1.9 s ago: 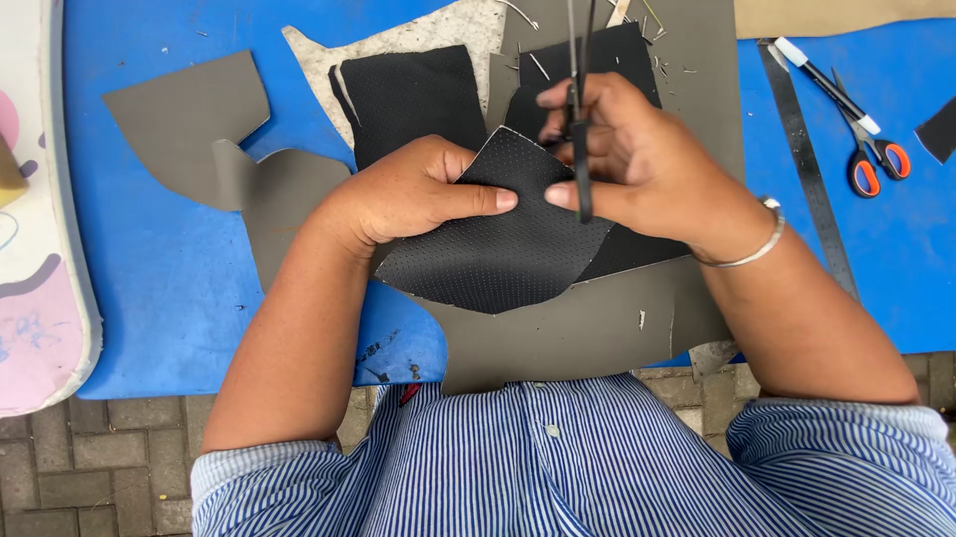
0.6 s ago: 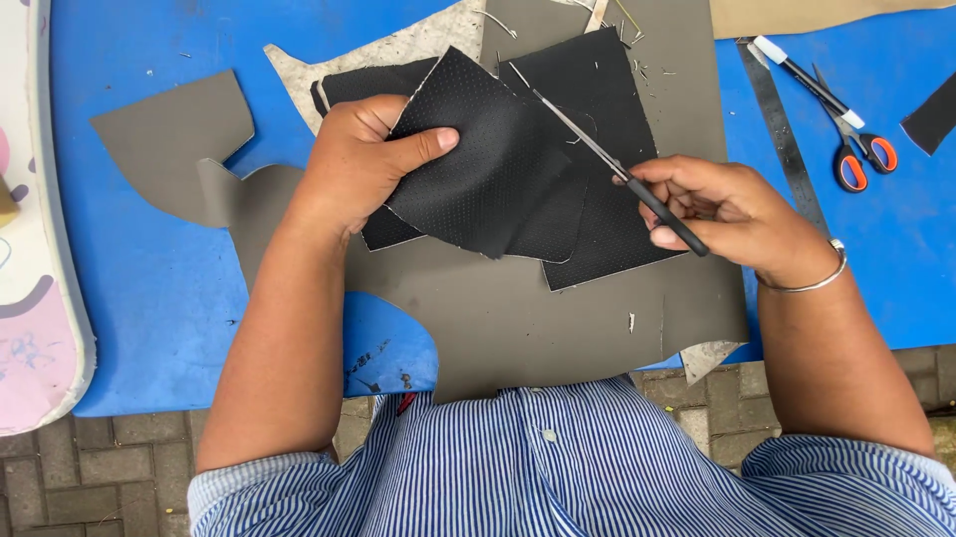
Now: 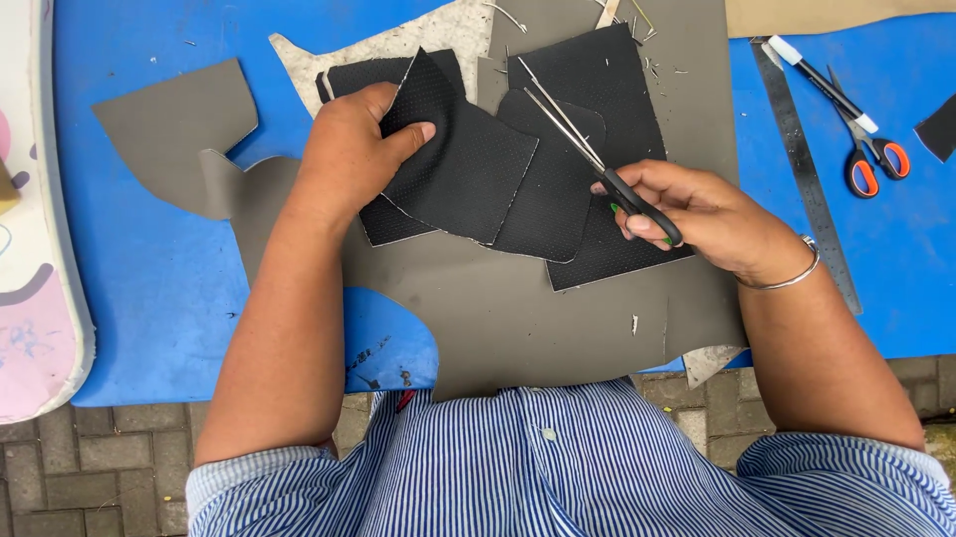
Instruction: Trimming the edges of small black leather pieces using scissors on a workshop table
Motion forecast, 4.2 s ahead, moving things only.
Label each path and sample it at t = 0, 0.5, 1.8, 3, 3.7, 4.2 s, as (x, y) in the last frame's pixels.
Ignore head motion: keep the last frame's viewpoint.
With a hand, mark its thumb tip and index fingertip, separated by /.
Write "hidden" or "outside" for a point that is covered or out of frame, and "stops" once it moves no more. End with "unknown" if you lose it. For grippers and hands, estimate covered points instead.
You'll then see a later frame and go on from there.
black perforated leather rectangle: (460, 161) (468, 146) (495, 166) (597, 129) (509, 121) (457, 65)
large scissors with black and green handles: (597, 164) (599, 162) (591, 157) (728, 40) (668, 71) (561, 115)
left hand: (425, 129)/(383, 138) (423, 102)/(425, 82) (457, 127)/(461, 82) (530, 234)/(548, 90) (475, 114)/(464, 64) (427, 75)/(397, 18)
right hand: (629, 224)/(596, 192) (638, 229)/(603, 187) (616, 221)/(598, 187) (648, 112)/(653, 71) (591, 162)/(615, 90) (569, 195)/(558, 161)

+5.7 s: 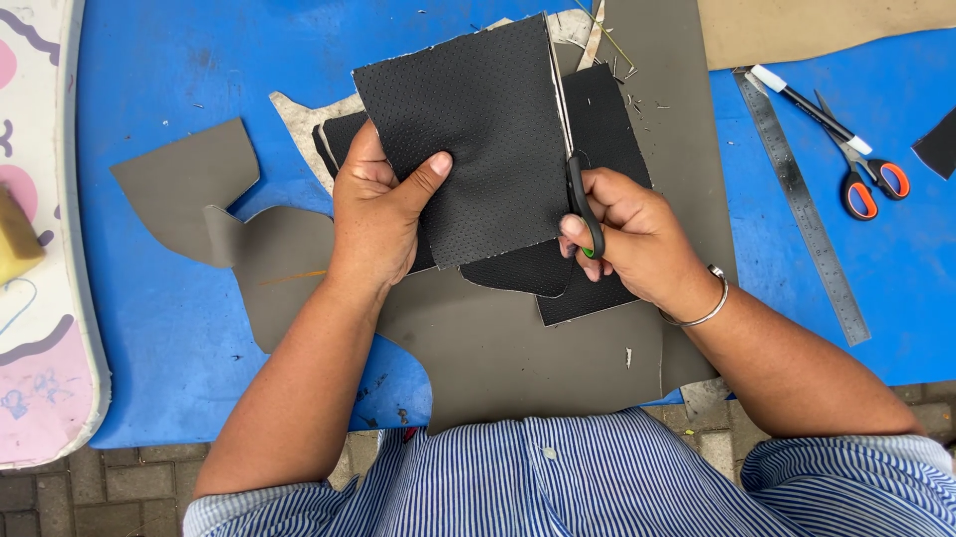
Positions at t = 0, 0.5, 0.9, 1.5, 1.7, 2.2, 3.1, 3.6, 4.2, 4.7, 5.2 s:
black perforated leather rectangle: (472, 142) (477, 191) (420, 196) (446, 197) (454, 205) (463, 209) (481, 235) (483, 243) (509, 275) (525, 165) (460, 161)
large scissors with black and green handles: (569, 146) (588, 145) (582, 162) (565, 185) (564, 187) (565, 190) (551, 195) (546, 197) (563, 170) (651, 114) (616, 143)
left hand: (450, 147)/(424, 105) (427, 156)/(424, 127) (391, 156)/(389, 155) (419, 172)/(417, 167) (428, 178)/(420, 181) (437, 184)/(433, 184) (466, 207)/(472, 199) (472, 212)/(482, 201) (517, 244)/(508, 248) (494, 186)/(489, 146) (398, 140)/(400, 121)
right hand: (565, 220)/(557, 197) (605, 215)/(583, 171) (617, 225)/(606, 179) (608, 238)/(589, 191) (599, 249)/(580, 200) (601, 247)/(583, 199) (583, 261)/(567, 215) (582, 252)/(566, 215) (563, 252)/(559, 173) (589, 185)/(623, 118) (643, 224)/(635, 141)

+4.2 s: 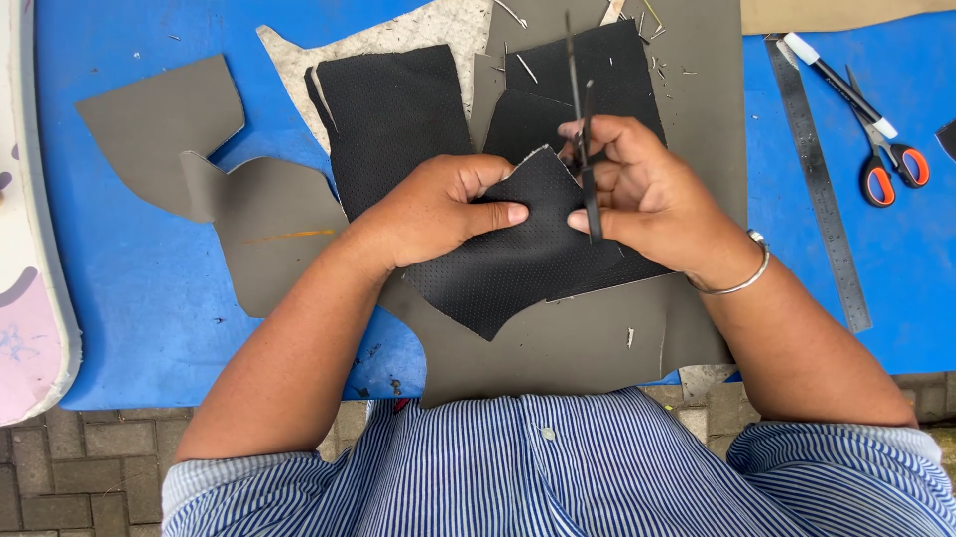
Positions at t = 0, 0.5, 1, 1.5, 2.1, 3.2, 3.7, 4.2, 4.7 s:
black perforated leather rectangle: (515, 246) (541, 126) (468, 118) (482, 140) (501, 159) (510, 187) (520, 195) (526, 214) (554, 169)
large scissors with black and green handles: (581, 134) (684, 75) (639, 107) (612, 133) (600, 136) (586, 147) (584, 148) (578, 156) (656, 82)
left hand: (525, 213)/(515, 217) (506, 148)/(501, 103) (402, 89)/(405, 67) (427, 106)/(428, 103) (449, 124)/(457, 119) (472, 148)/(475, 157) (482, 160)/(491, 160) (495, 179)/(501, 178) (482, 120)/(498, 117)
right hand: (575, 224)/(577, 138) (608, 152)/(651, 79) (660, 198)/(660, 106) (664, 181)/(646, 131) (638, 214)/(630, 139) (637, 209)/(621, 146) (643, 199)/(626, 149) (630, 205)/(617, 156) (588, 157)/(602, 102)

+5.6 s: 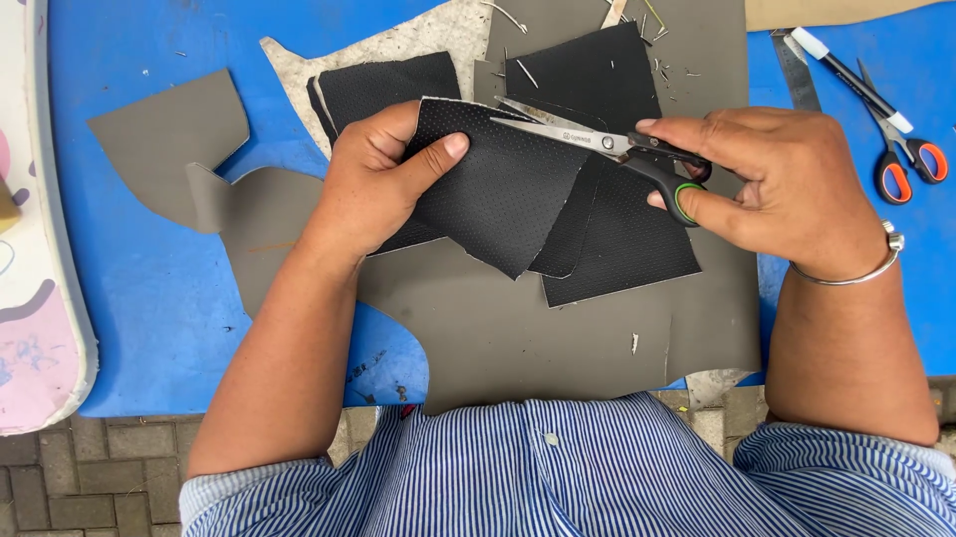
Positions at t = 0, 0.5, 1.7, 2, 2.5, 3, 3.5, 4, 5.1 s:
black perforated leather rectangle: (496, 182) (507, 191) (529, 235) (531, 235) (574, 130) (489, 163) (494, 171) (505, 188) (534, 230)
large scissors with black and green handles: (609, 143) (603, 148) (572, 169) (616, 133) (755, 62) (636, 123) (614, 142) (596, 154) (570, 182)
left hand: (461, 139)/(471, 135) (473, 150)/(485, 140) (513, 185)/(527, 175) (524, 192)/(522, 197) (507, 174)/(517, 111) (450, 128)/(432, 138) (459, 138)/(451, 134) (474, 158)/(463, 159) (515, 197)/(520, 177)
right hand: (665, 189)/(647, 130) (661, 184)/(644, 133) (646, 203)/(607, 150) (604, 213)/(609, 124) (643, 132)/(681, 80) (682, 183)/(669, 104) (685, 173)/(661, 126) (658, 194)/(639, 132) (652, 209)/(622, 171)

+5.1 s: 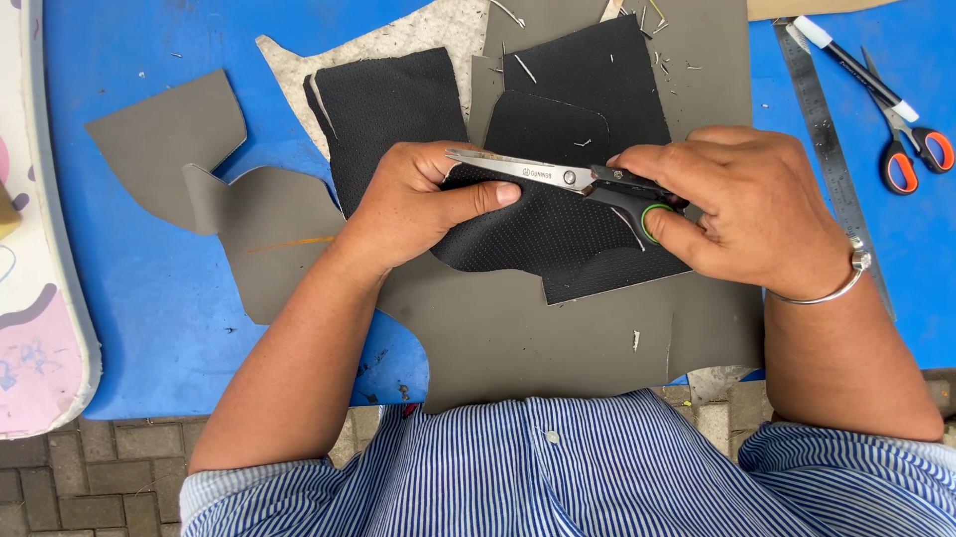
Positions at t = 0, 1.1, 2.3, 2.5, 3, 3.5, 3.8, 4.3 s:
black perforated leather rectangle: (535, 227) (532, 157) (528, 181) (535, 189) (551, 203) (554, 209) (557, 217) (557, 219)
large scissors with black and green handles: (571, 178) (662, 99) (616, 152) (609, 160) (600, 166) (594, 173) (592, 178) (643, 123)
left hand: (515, 194)/(520, 174) (499, 146)/(506, 127) (502, 173)/(496, 179) (507, 182)/(508, 177) (523, 194)/(528, 186) (526, 197)/(533, 187) (532, 202)/(533, 199) (547, 209)/(549, 206)
right hand: (654, 204)/(623, 166) (589, 181)/(616, 113) (687, 187)/(662, 136) (666, 208)/(651, 142) (676, 198)/(645, 152) (674, 201)/(643, 158) (674, 199)/(642, 158) (601, 228)/(604, 133)

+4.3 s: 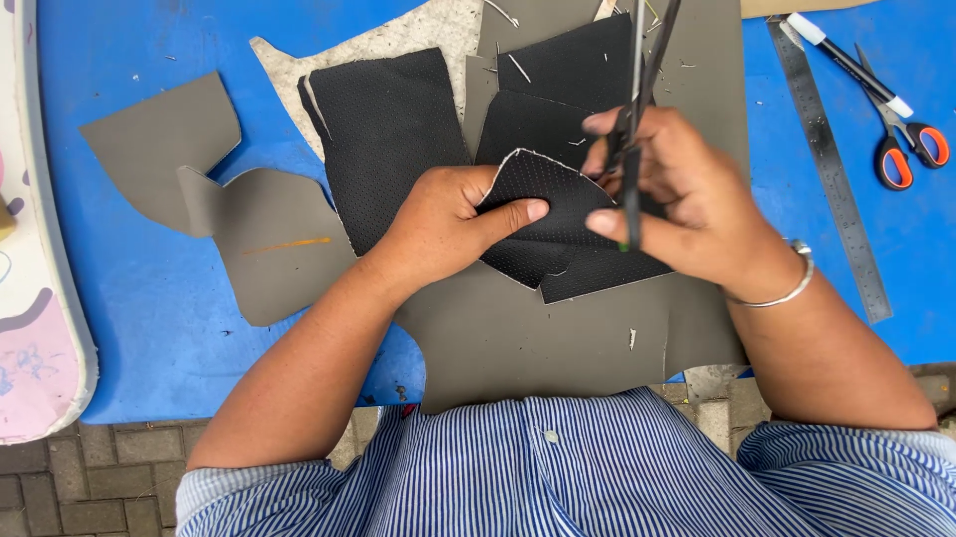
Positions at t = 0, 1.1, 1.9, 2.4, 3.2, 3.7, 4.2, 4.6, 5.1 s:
black perforated leather rectangle: (550, 216) (447, 155) (429, 162) (442, 172) (464, 195) (475, 208) (500, 231) (538, 157) (466, 177)
large scissors with black and green handles: (633, 119) (601, 114) (575, 163) (573, 163) (564, 169) (558, 170) (564, 154) (685, 85) (602, 114)
left hand: (539, 207)/(542, 204) (385, 120)/(378, 98) (372, 128)/(369, 100) (388, 141)/(384, 114) (422, 163)/(423, 138) (439, 175)/(445, 145) (471, 194)/(481, 166) (437, 118)/(525, 129) (449, 152)/(444, 145)
right hand: (593, 224)/(595, 129) (609, 194)/(586, 151) (615, 229)/(576, 187) (610, 230)/(583, 185) (600, 231)/(567, 194) (595, 234)/(566, 197) (590, 223)/(570, 178) (593, 176)/(624, 99) (618, 201)/(601, 126)

